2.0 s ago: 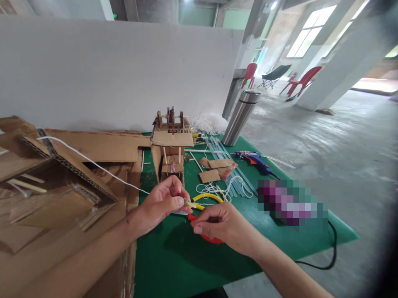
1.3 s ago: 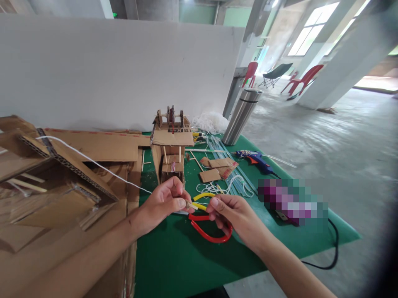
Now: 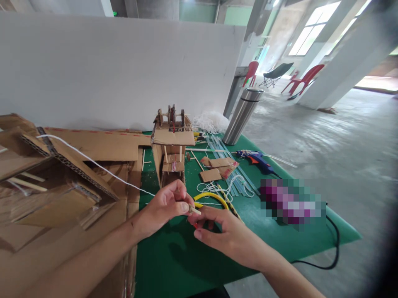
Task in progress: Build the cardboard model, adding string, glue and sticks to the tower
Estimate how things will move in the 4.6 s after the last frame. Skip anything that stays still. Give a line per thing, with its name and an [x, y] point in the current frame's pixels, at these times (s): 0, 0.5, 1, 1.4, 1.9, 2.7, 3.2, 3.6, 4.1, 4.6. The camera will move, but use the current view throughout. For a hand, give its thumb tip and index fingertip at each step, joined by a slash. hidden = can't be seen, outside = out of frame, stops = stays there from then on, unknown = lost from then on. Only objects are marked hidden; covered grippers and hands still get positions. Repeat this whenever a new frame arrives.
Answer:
left hand: [192, 206]/[181, 200] [191, 205]/[180, 199] [191, 206]/[180, 200] [192, 206]/[181, 200] [192, 208]/[182, 202] [192, 209]/[180, 201] [197, 219]/[183, 205] [189, 215]/[193, 216] stops
right hand: [193, 231]/[187, 226] [194, 220]/[202, 227] [205, 203]/[200, 210] [207, 204]/[215, 210] [209, 202]/[218, 207] [211, 199]/[205, 199] [211, 199]/[211, 209] [212, 200]/[222, 209] [215, 201]/[209, 196] [219, 200]/[225, 208]

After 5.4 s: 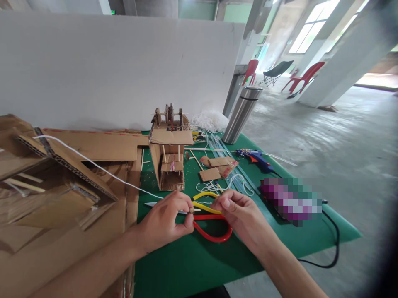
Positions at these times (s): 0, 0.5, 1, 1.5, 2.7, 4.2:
short wooden stick with small cardboard roll: [192, 210] [191, 209] [190, 206] [186, 201] stops
left hand: [188, 214]/[190, 214] [188, 213]/[187, 212] [187, 211]/[185, 209] [184, 205]/[183, 203] stops
right hand: [221, 198]/[222, 204] [231, 247]/[246, 249] [275, 255]/[267, 256] [198, 202]/[196, 203] [195, 202]/[192, 207] [194, 203]/[192, 205]

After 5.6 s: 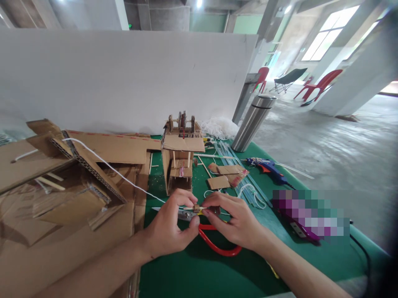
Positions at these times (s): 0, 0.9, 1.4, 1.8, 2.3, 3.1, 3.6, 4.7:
blue hot glue gun: [265, 166] [265, 166] [265, 166] [265, 166] [265, 166] [265, 166] [265, 166] [278, 157]
left hand: [194, 218]/[194, 209] [195, 214]/[197, 198] [195, 212]/[200, 205] [196, 211]/[198, 201] [190, 210]/[188, 202] [195, 210]/[197, 201] [196, 211]/[198, 199] [194, 210]/[198, 205]
right hand: [205, 211]/[202, 211] [207, 210]/[204, 211] [206, 210]/[204, 211] [207, 209]/[204, 210] [208, 209]/[206, 211] [207, 207]/[203, 208] [206, 206]/[203, 206] [274, 162]/[286, 165]

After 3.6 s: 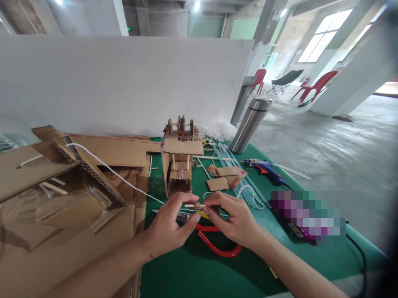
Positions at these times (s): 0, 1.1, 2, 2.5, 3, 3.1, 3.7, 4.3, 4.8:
blue hot glue gun: [262, 166] [276, 159] [234, 201] [233, 202] [234, 202] [234, 202] [236, 202] stops
left hand: [195, 213]/[198, 201] [194, 212]/[198, 207] [195, 213]/[198, 209] [195, 213]/[198, 210] [195, 214]/[197, 209] [195, 214]/[197, 209] stops
right hand: [206, 208]/[202, 208] [272, 164]/[283, 166] [230, 216]/[245, 218] [230, 216]/[245, 219] [232, 216]/[246, 222] stops

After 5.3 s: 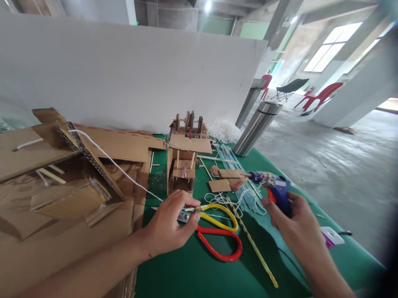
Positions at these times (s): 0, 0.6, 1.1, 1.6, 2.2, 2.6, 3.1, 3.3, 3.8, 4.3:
short wooden stick with small cardboard roll: [197, 209] [197, 209] [197, 208] [198, 206] [198, 208] [198, 208] [197, 208] [197, 208] [203, 203] [200, 200]
blue hot glue gun: [258, 184] [270, 167] [268, 170] stops
large flattened cardboard box: [72, 233] [72, 233] [72, 233] [72, 233] [72, 233] [72, 233] [72, 233] [72, 233] [72, 233] outside
cardboard house model with string: [69, 171] [69, 171] [69, 171] [69, 171] [69, 171] [69, 171] [69, 171] [69, 171] [69, 171] [62, 178]
left hand: [196, 214]/[198, 210] [195, 213]/[199, 208] [194, 213]/[199, 207] [195, 211]/[200, 204] [193, 211]/[199, 205] [193, 212]/[199, 207] [193, 212]/[198, 207] [193, 214]/[198, 206] [193, 209]/[195, 193] [142, 253]/[148, 225]

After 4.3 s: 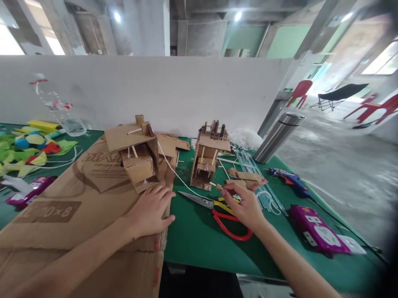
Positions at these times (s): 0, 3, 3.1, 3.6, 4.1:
large flattened cardboard box: [99, 201] [115, 205] stops
cardboard house model with string: [135, 155] [152, 154] stops
left hand: [173, 215]/[177, 199] [111, 162]/[112, 163] [117, 164]/[116, 160] [129, 172]/[122, 163] [124, 175]/[115, 168]

